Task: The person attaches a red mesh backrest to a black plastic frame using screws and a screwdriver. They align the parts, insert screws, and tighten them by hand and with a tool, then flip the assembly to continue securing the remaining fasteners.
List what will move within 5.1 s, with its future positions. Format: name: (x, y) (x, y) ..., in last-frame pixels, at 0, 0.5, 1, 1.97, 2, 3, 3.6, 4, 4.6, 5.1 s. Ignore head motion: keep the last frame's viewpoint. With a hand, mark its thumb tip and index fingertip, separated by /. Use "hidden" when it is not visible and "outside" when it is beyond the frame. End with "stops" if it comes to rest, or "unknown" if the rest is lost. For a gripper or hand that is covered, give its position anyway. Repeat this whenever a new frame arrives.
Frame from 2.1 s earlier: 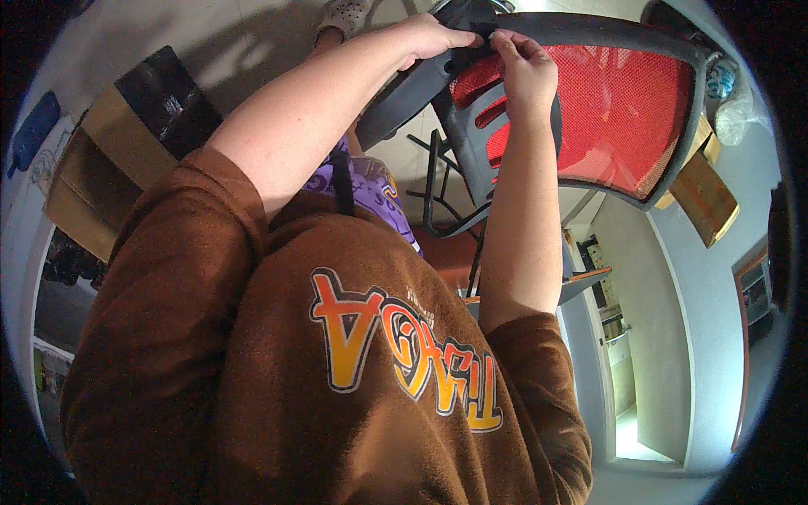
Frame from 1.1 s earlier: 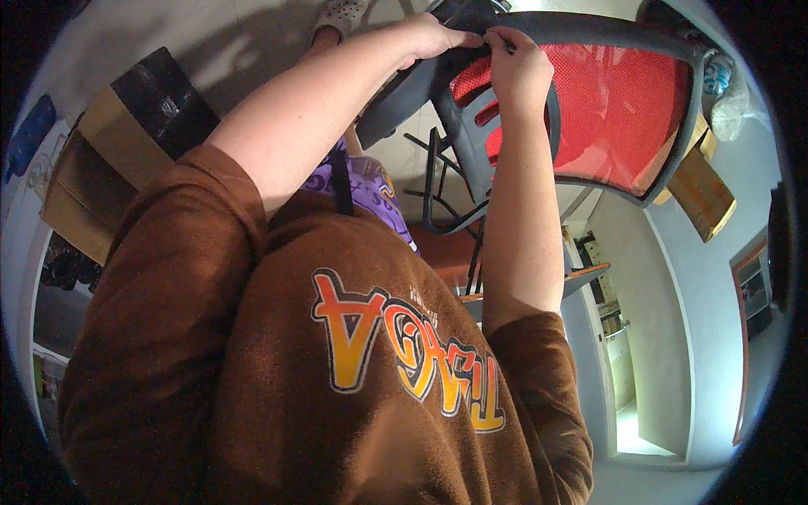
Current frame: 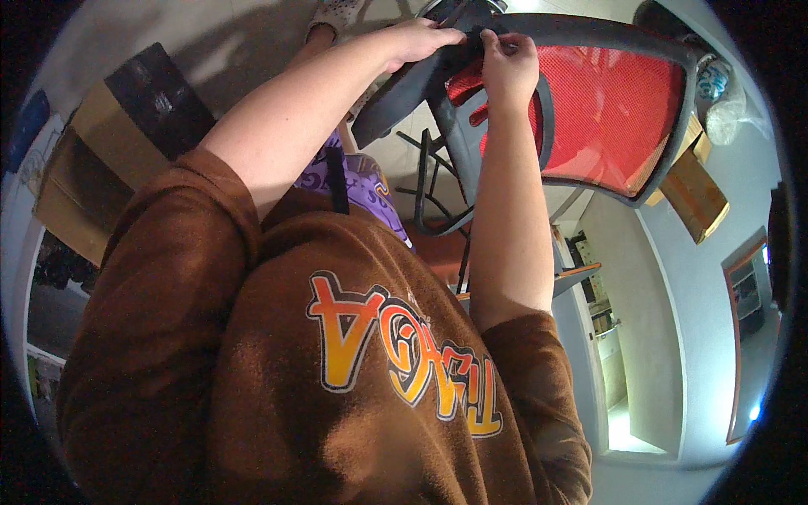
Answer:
metal hex key: (509, 48) (522, 100) (517, 100) (492, 45) (494, 46) (496, 43) (487, 49) (476, 27) (496, 17) (494, 46)
left hand: (467, 39)/(461, 45) (467, 43)/(456, 48) (464, 42)/(454, 48) (473, 45)/(457, 45) (472, 46)/(457, 46) (471, 44)/(456, 36) (472, 42)/(457, 41) (471, 41)/(456, 42) (472, 43)/(452, 43) (466, 47)/(443, 44)
right hand: (483, 34)/(500, 42) (517, 98)/(521, 84) (517, 94)/(523, 83) (501, 41)/(488, 32) (502, 41)/(488, 33) (486, 42)/(494, 40) (484, 63)/(485, 34) (482, 38)/(490, 29) (480, 27)/(501, 7) (499, 58)/(512, 64)

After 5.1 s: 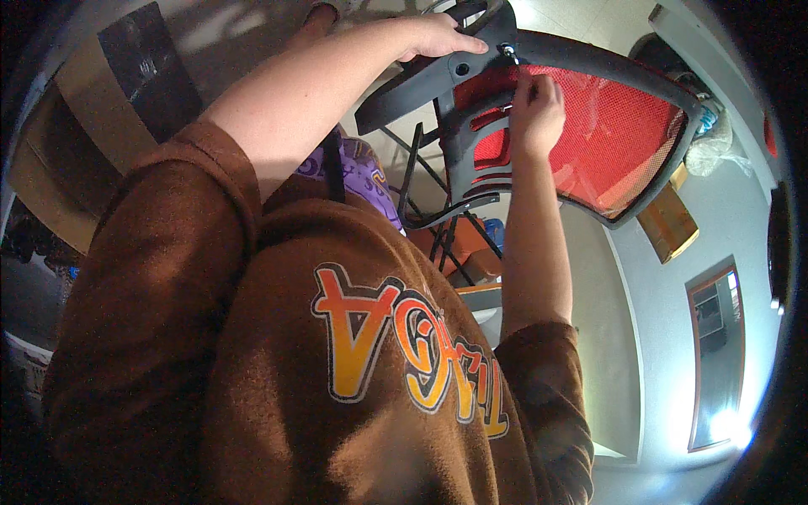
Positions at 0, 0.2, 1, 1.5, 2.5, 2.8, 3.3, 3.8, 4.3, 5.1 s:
metal hex key: (515, 59) (502, 59) (497, 54) (518, 38) (512, 61) (500, 61) (492, 52) (521, 51) (497, 59) (516, 64)
left hand: (490, 55)/(463, 47) (490, 53)/(461, 40) (496, 53)/(473, 46) (469, 47)/(455, 55) (465, 66)/(452, 61) (462, 66)/(444, 56) (464, 69)/(436, 58) stops
right hand: (518, 71)/(527, 78) (491, 68)/(503, 73) (497, 57)/(510, 47) (506, 41)/(518, 49) (510, 69)/(521, 60) (495, 69)/(507, 51) (491, 58)/(513, 48) (528, 43)/(543, 43) (484, 67)/(506, 63) (514, 83)/(523, 76)

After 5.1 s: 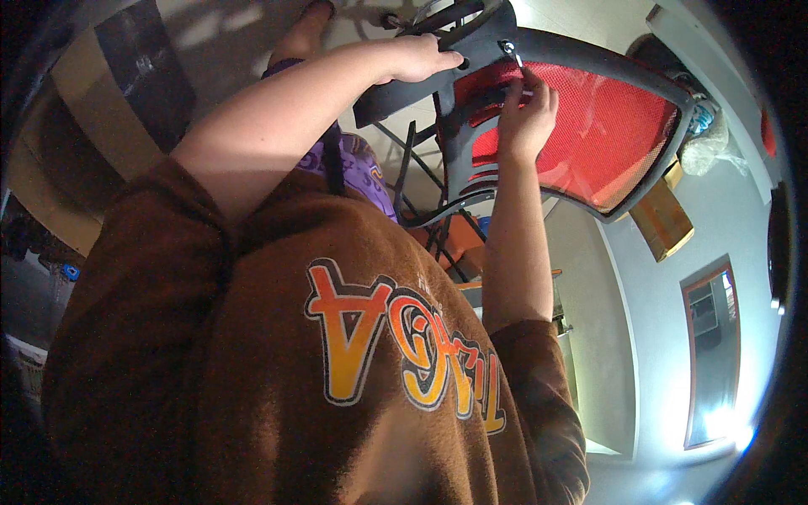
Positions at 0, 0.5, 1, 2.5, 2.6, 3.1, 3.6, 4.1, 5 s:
red mesh chair backrest: (564, 129) (565, 129) (564, 128) (561, 130) (561, 132) (562, 129) (563, 131) (573, 129) (541, 85)
black plastic armrest frame: (447, 61) (447, 61) (449, 61) (450, 66) (450, 66) (451, 65) (453, 64) (440, 53) outside
metal hex key: (518, 59) (523, 23) (516, 58) (521, 58) (517, 60) (499, 49) (524, 56) hidden hidden
silver screw: (508, 47) (510, 45) (509, 47) (508, 52) (508, 51) (509, 48) (512, 50) (497, 29) outside
left hand: (463, 57)/(437, 53) (464, 59)/(440, 54) (464, 60)/(432, 51) (466, 67)/(437, 54) (468, 66)/(434, 57) (469, 62)/(439, 53) (469, 63)/(438, 50) (459, 62)/(430, 42) (392, 21)/outside
right hand: (516, 78)/(524, 71) (513, 22)/(523, 17) (513, 68)/(524, 72) (534, 55)/(537, 66) (527, 67)/(529, 77) (479, 46)/(512, 37) (535, 54)/(539, 61) (502, 49)/(507, 51) (414, 217)/(414, 215)

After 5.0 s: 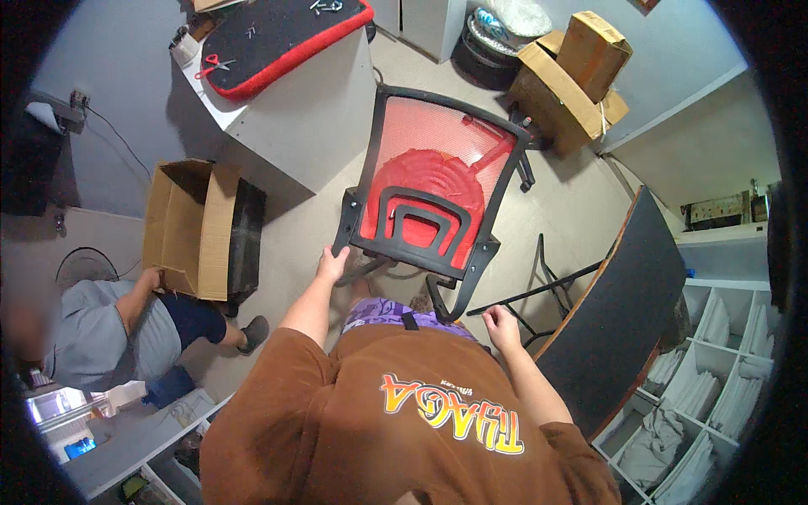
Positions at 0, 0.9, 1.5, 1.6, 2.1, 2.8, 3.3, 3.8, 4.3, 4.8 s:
red mesh chair backrest: (432, 179) (436, 181) (441, 191) (444, 185) (431, 178) (430, 176) (427, 175) (427, 174) (420, 172) (414, 172)
black plastic armrest frame: (345, 237) (358, 241) (358, 247) (361, 250) (372, 240) (373, 240) (369, 236) (369, 237) (357, 251) (361, 248)
metal hex key: hidden hidden hidden hidden hidden hidden (423, 208) (405, 212) (378, 233) hidden
silver screw: (353, 206) (366, 210) (364, 218) (367, 222) (379, 217) (377, 211) (366, 209) (369, 209) (362, 229) (367, 226)
left hand: (348, 247)/(330, 245) (354, 250)/(350, 250) (353, 251)/(350, 264) (352, 253)/(350, 266) (372, 246)/(376, 254) (376, 243)/(380, 253) (373, 236)/(380, 245) (372, 241)/(374, 247) (357, 264)/(357, 262) (362, 262)/(362, 260)
right hand: (484, 314)/(487, 314) (454, 318)/(463, 306) (406, 266)/(410, 259) (405, 248)/(409, 240) (415, 224)/(416, 216) (415, 221)/(425, 207) (412, 214)/(423, 207) (402, 206)/(401, 205) (365, 217)/(364, 225) (376, 213)/(363, 223)

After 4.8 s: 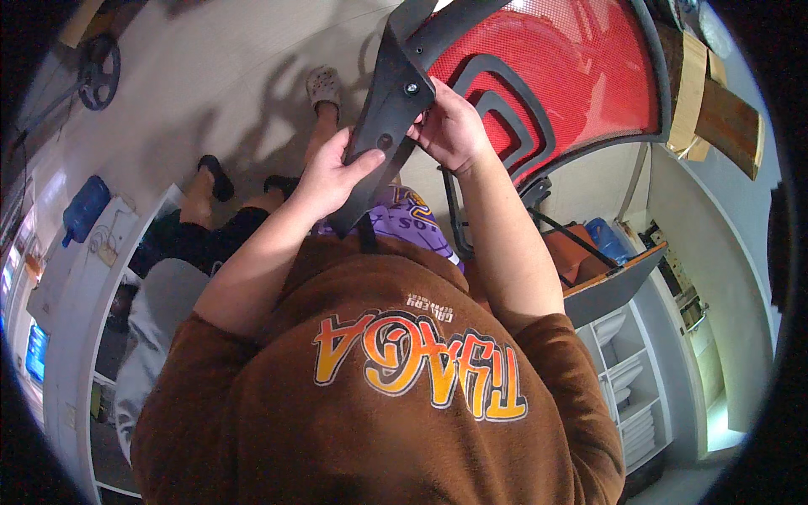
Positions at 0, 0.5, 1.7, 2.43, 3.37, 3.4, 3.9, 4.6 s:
black plastic armrest frame: (385, 120) (379, 115) (389, 89) (391, 93) stops
metal hex key: hidden hidden (492, 116) (473, 93) (463, 101) (462, 101) (455, 95) (453, 102)
silver screw: (412, 88) (413, 95) (409, 48) (410, 51) (416, 54) stops
silver screw: hidden hidden (468, 101) (448, 88) (436, 96) (436, 96) (428, 92) (425, 95)
left hand: (381, 152)/(378, 138) (381, 154)/(368, 140) (392, 103)/(391, 105) (394, 113)/(392, 101) stops
right hand: (437, 76)/(407, 80) (408, 93)/(403, 94) (472, 100)/(477, 109) (459, 89)/(461, 81) (448, 100)/(451, 89) (447, 100)/(449, 89) (439, 95)/(439, 83) (435, 99)/(435, 87)

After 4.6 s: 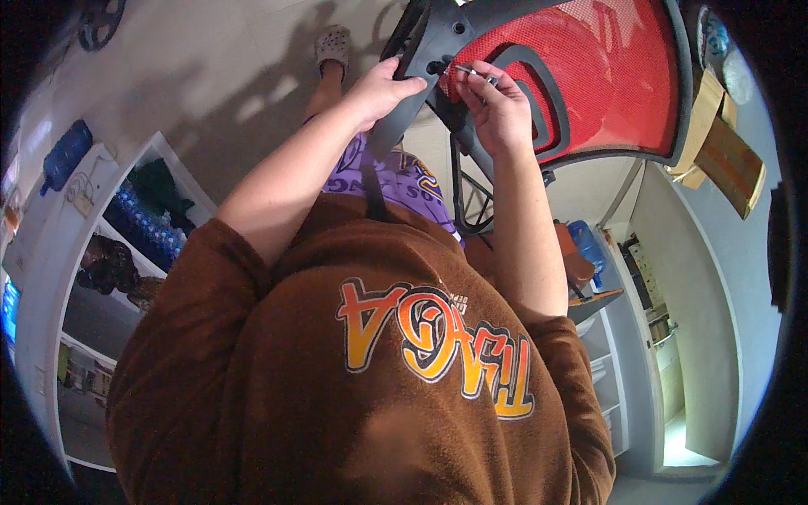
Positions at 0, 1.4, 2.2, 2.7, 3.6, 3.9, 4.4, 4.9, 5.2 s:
red mesh chair backrest: (571, 78) (568, 78) (578, 81) (588, 99) stops
black plastic armrest frame: (424, 63) (419, 62) (417, 59) (438, 47) stops
silver screw: (458, 27) (458, 28) (456, 30) (478, 23) (490, 23) (493, 22) (495, 24) (498, 23) hidden
silver screw: (463, 68) (423, 74) (433, 68) (447, 57) (446, 55) (450, 53) (450, 52) (453, 53) (461, 52)
left hand: (425, 84)/(422, 72) (420, 82)/(420, 69) (423, 83)/(421, 69) (441, 71)/(440, 56) (448, 71)/(446, 59) (448, 68)/(443, 57) stops
right hand: (473, 74)/(474, 63) (425, 76)/(435, 71) (420, 69)/(432, 68) (439, 61)/(459, 59) (455, 57)/(467, 57) (452, 54)/(465, 51) (452, 55)/(461, 50) (456, 55)/(468, 51) (459, 56)/(469, 54)

